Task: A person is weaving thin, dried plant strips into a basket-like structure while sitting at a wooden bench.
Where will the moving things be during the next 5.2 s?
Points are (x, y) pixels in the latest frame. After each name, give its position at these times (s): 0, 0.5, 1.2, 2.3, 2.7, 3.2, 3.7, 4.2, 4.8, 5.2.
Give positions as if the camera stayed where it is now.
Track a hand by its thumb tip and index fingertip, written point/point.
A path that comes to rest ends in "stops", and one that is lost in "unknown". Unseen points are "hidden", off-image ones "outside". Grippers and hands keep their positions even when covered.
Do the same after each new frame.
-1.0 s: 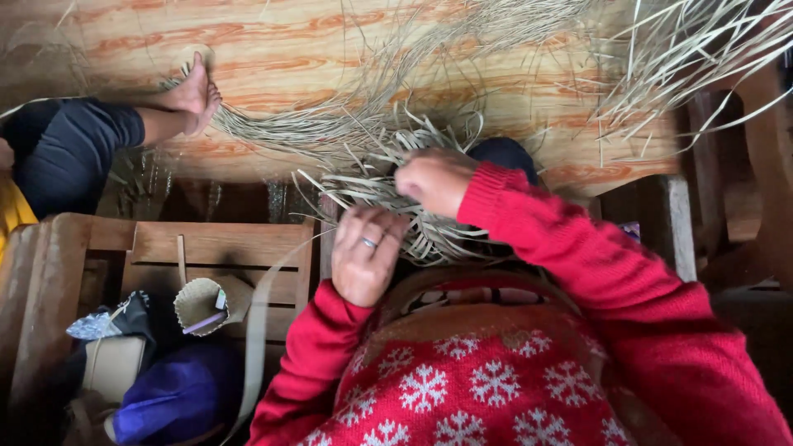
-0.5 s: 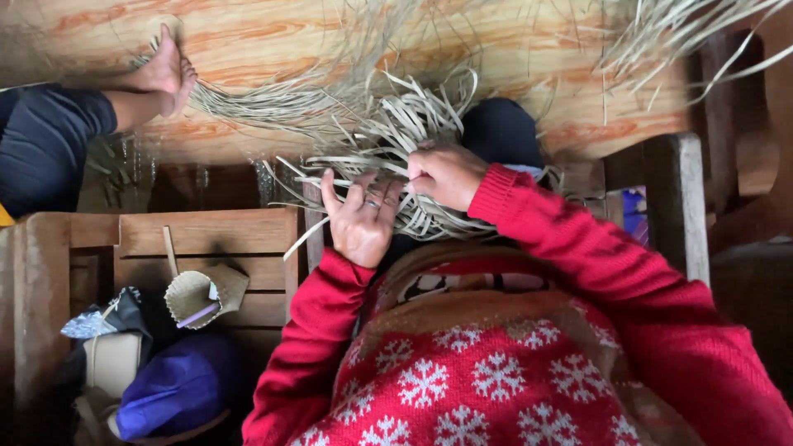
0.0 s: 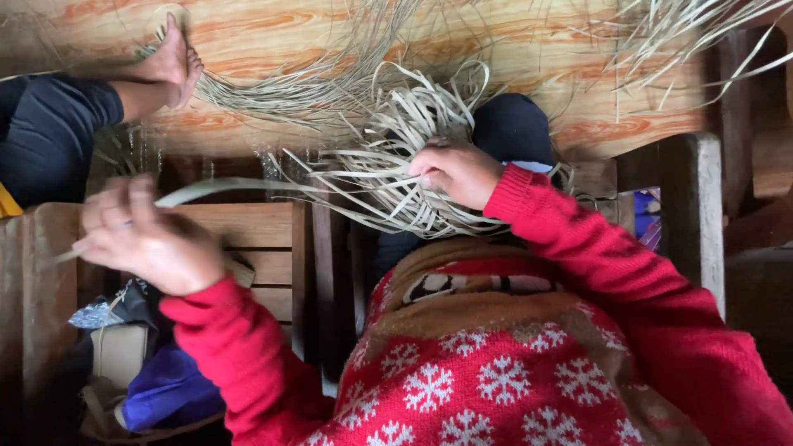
partly woven straw basket with loose strips: (419, 161) (426, 151) (430, 156) (433, 157) (430, 164) (428, 165) (421, 166) (427, 158) (455, 153) (447, 152)
left hand: (165, 205)/(162, 181) (420, 177)/(418, 187) (423, 182)/(420, 197) (362, 122)/(362, 151) (391, 195)/(388, 192) (407, 199)/(400, 209) (416, 215)/(416, 223) (438, 188)/(438, 200) (484, 179)/(486, 177) (477, 186)/(478, 191)
right hand: (425, 178)/(422, 178) (438, 177)/(435, 172) (448, 218)/(463, 211) (452, 232)/(448, 229) (451, 228)/(454, 229) (454, 229)/(456, 232) (475, 199)/(471, 196) (456, 178)/(459, 156) (485, 206)/(497, 163) (477, 218)/(480, 171)

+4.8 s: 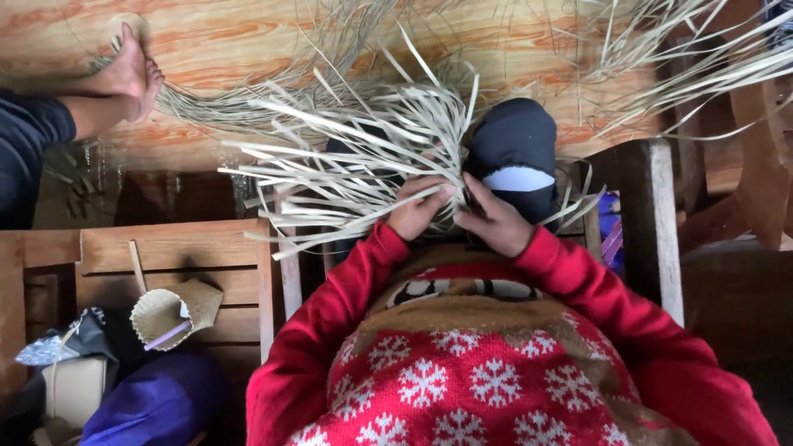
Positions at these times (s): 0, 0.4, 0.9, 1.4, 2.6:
partly woven straw basket with loose strips: (421, 161) (413, 160) (407, 166) (398, 166) (406, 169)
left hand: (451, 188)/(453, 186) (445, 195)/(446, 200) (421, 197)/(424, 199) (417, 198)/(417, 194) (417, 197)/(417, 206)
right hand: (455, 214)/(464, 170) (447, 226)/(448, 178) (437, 173)/(425, 173) (398, 187)/(402, 180) (388, 125)/(384, 109)

